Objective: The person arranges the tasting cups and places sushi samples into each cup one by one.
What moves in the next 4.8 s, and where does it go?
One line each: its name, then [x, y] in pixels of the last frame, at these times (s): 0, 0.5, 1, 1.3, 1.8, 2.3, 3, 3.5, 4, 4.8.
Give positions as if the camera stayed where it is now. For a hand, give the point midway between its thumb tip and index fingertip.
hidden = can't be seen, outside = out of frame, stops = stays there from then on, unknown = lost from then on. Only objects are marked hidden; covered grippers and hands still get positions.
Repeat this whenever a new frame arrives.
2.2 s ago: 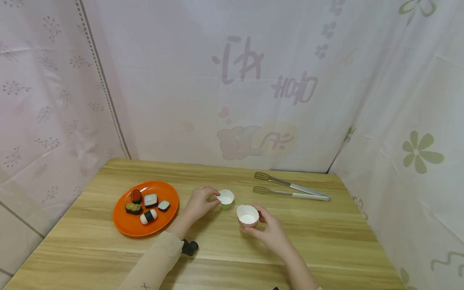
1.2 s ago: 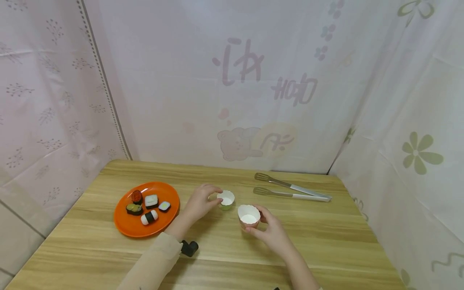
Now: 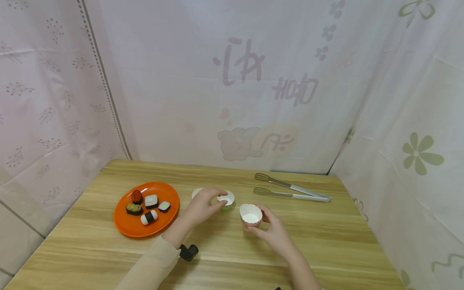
left hand: [236, 198] [242, 203] [249, 209] [250, 211] [251, 215] stops

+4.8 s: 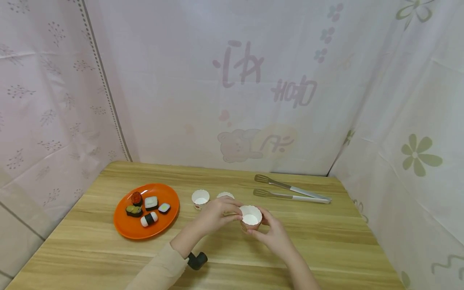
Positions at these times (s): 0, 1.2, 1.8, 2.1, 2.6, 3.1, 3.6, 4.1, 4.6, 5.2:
stack of paper cups: [251, 219] [252, 221] [253, 223] [252, 224] [253, 224] [253, 222] [255, 220] [256, 219] [259, 217] [261, 217]
pink paper cup: [251, 217] [252, 216] [252, 213] [252, 212] [252, 208] [252, 203] [250, 197] [249, 192] stops
left hand: [250, 218] [251, 217] [252, 215] [252, 215] [252, 211] [252, 207] [251, 200] stops
right hand: [258, 219] [260, 220] [260, 219] [260, 219] [260, 220] [262, 220] [263, 221] [263, 220] [266, 219] [269, 218]

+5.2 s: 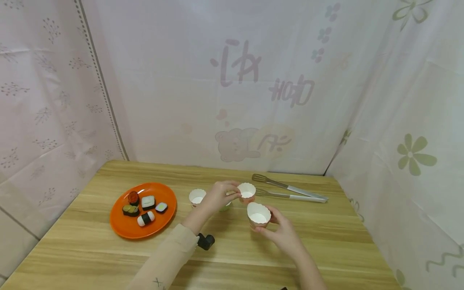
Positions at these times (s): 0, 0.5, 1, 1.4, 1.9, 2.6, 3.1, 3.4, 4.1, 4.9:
pink paper cup: [246, 193] [247, 195] [248, 198] [247, 200] stops
left hand: [249, 196] [251, 198] [251, 201] [251, 202] [251, 205] [252, 204] [251, 204] [252, 202] [254, 199] [257, 202]

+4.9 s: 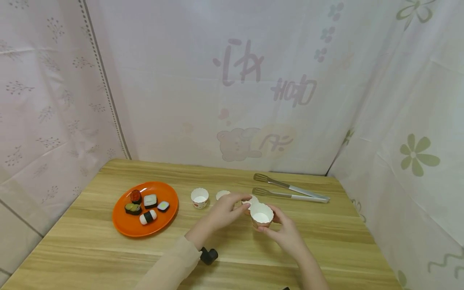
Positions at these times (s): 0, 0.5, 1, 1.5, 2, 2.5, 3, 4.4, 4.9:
white patterned paper cup: hidden hidden hidden [260, 215] [259, 216] [258, 216] [258, 217] [255, 211] [247, 206]
left hand: [259, 201] [259, 204] [260, 210] [260, 212] [258, 213] [257, 212] [256, 213] [252, 212] [245, 207]

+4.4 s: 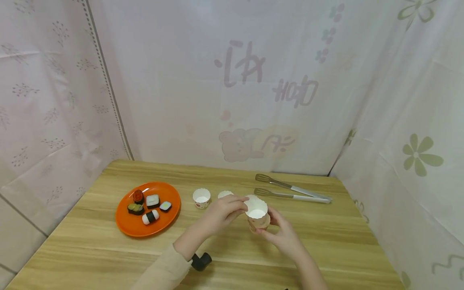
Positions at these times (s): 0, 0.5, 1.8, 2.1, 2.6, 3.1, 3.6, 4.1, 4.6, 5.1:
white patterned paper cup: [256, 211] [248, 206] [220, 205] [215, 206] [209, 209] [203, 213] [199, 215] [198, 217] stops
left hand: [254, 212] [247, 207] [220, 208] [215, 209] [209, 212] [203, 216] [199, 219] stops

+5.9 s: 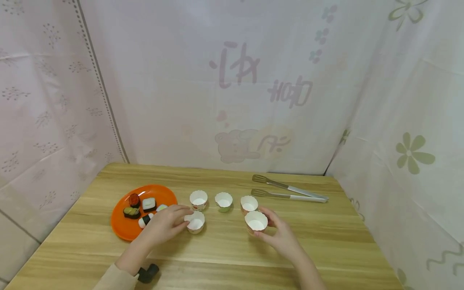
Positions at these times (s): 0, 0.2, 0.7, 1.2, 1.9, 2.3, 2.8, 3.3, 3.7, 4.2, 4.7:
stack of paper cups: [256, 222] [256, 222] [256, 222] [255, 222] [253, 223] [251, 223] [250, 224] [249, 225] stops
left hand: [200, 218] [201, 217] [206, 216] [213, 216] [229, 219] [235, 220] [243, 224] [247, 228] [247, 228] [246, 230] [244, 232]
right hand: [263, 220] [263, 220] [263, 221] [263, 220] [261, 221] [260, 222] [257, 222] [256, 223] [256, 224] stops

